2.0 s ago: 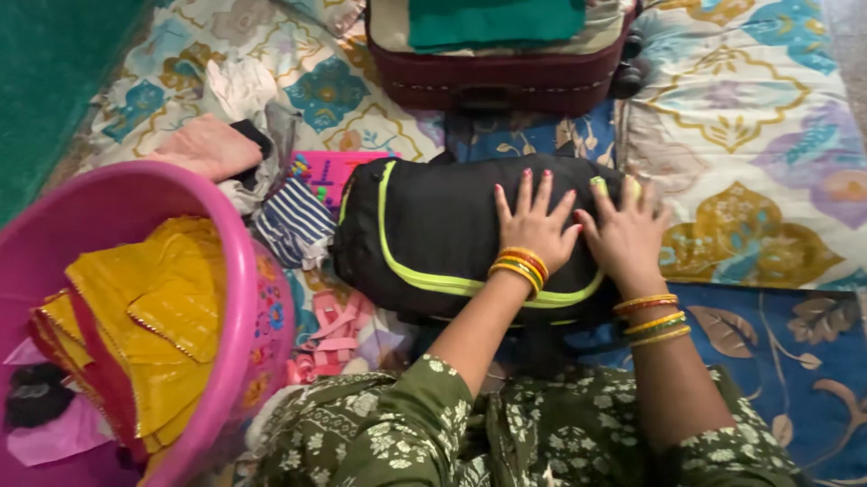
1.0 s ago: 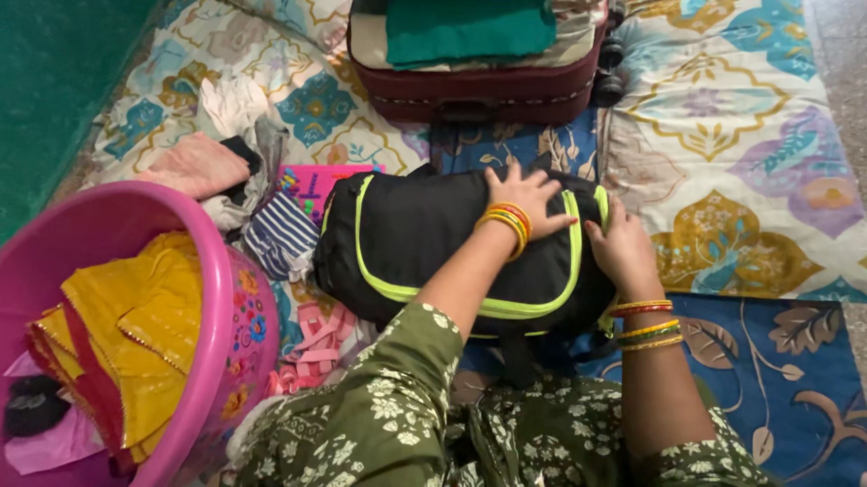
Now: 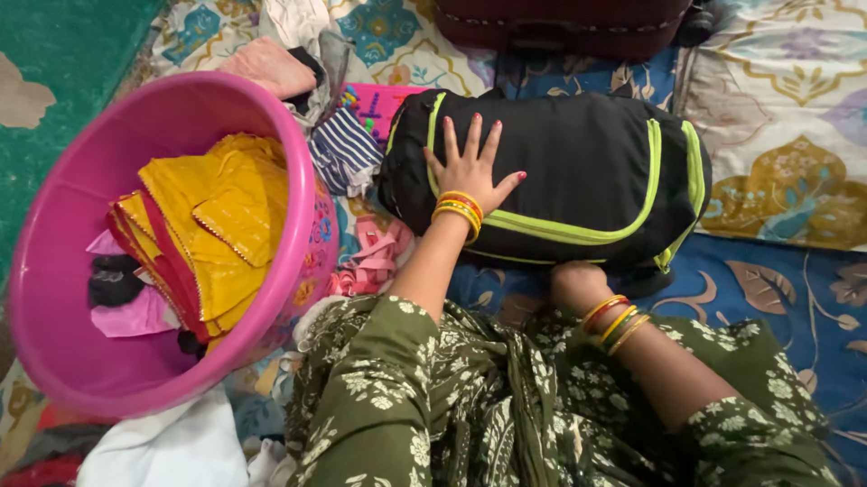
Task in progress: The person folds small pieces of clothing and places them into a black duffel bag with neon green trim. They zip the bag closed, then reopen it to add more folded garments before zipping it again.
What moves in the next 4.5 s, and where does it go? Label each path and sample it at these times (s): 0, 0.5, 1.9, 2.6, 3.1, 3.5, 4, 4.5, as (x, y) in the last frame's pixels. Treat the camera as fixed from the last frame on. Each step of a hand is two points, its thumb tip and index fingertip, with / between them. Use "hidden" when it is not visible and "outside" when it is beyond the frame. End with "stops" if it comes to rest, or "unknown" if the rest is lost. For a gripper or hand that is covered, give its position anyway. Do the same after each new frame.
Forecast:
black duffel bag with neon green trim: (545, 181) (545, 181) (531, 171) (521, 167) (527, 163) (532, 155) stops
left hand: (522, 179)/(497, 124) (520, 182)/(495, 126) (489, 132)/(496, 135) (499, 131)/(502, 139) (526, 161)/(530, 150) (515, 160)/(532, 133) (539, 179)/(543, 158) (538, 180)/(540, 173)
right hand: (557, 286)/(562, 285) (547, 274)/(548, 280) (604, 107)/(624, 92) (587, 81)/(594, 29) (575, 163)/(558, 127) (557, 181)/(558, 143) (554, 177)/(558, 143) (560, 165)/(561, 161)

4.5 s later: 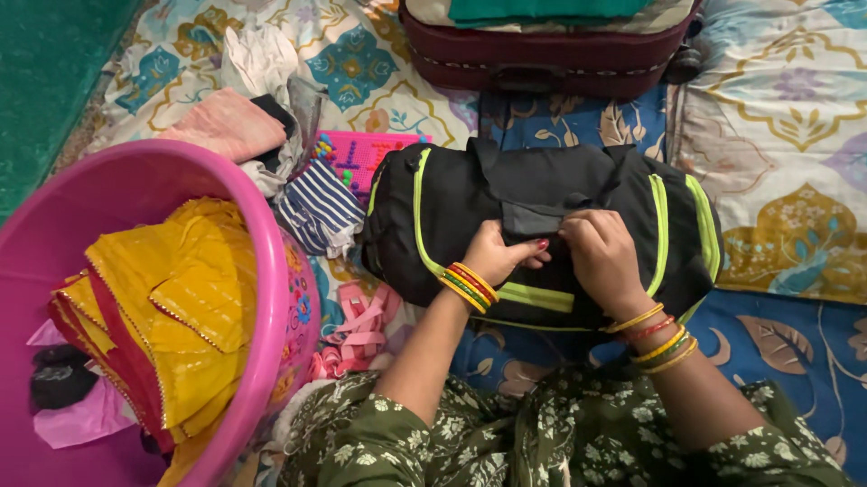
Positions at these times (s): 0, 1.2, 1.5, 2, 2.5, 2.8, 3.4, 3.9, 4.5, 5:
left hand: (543, 245)/(543, 236) (547, 249)/(553, 239) (531, 215)/(513, 220) (493, 216)/(510, 183) (497, 221)/(496, 213) (516, 232)/(500, 220) (498, 223)/(503, 211) (488, 229)/(492, 227) (493, 241)/(490, 237) (509, 239)/(506, 228)
right hand: (567, 236)/(568, 234) (606, 221)/(596, 203) (592, 228)/(594, 187) (611, 235)/(589, 195) (606, 222)/(596, 203) (604, 225)/(589, 203) (571, 242)/(570, 229) (559, 252)/(562, 252) (561, 259)/(554, 255) (559, 250)/(546, 227)

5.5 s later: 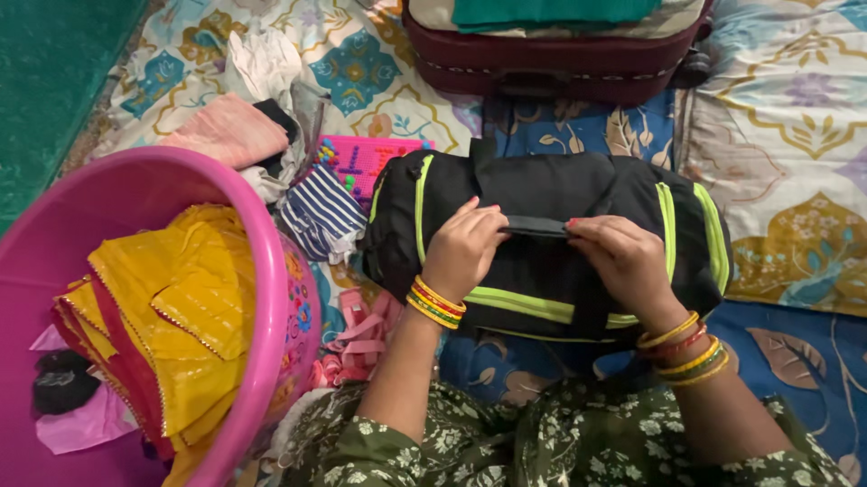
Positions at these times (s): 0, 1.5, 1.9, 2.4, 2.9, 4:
left hand: (504, 235)/(503, 223) (513, 222)/(503, 212) (509, 220)/(499, 213) (508, 217)/(499, 210) (528, 228)/(522, 214) (513, 230)/(520, 206)
right hand: (576, 243)/(574, 226) (588, 217)/(589, 208) (596, 220)/(587, 210) (593, 223)/(589, 208) (580, 234)/(586, 211) (581, 235)/(583, 211)

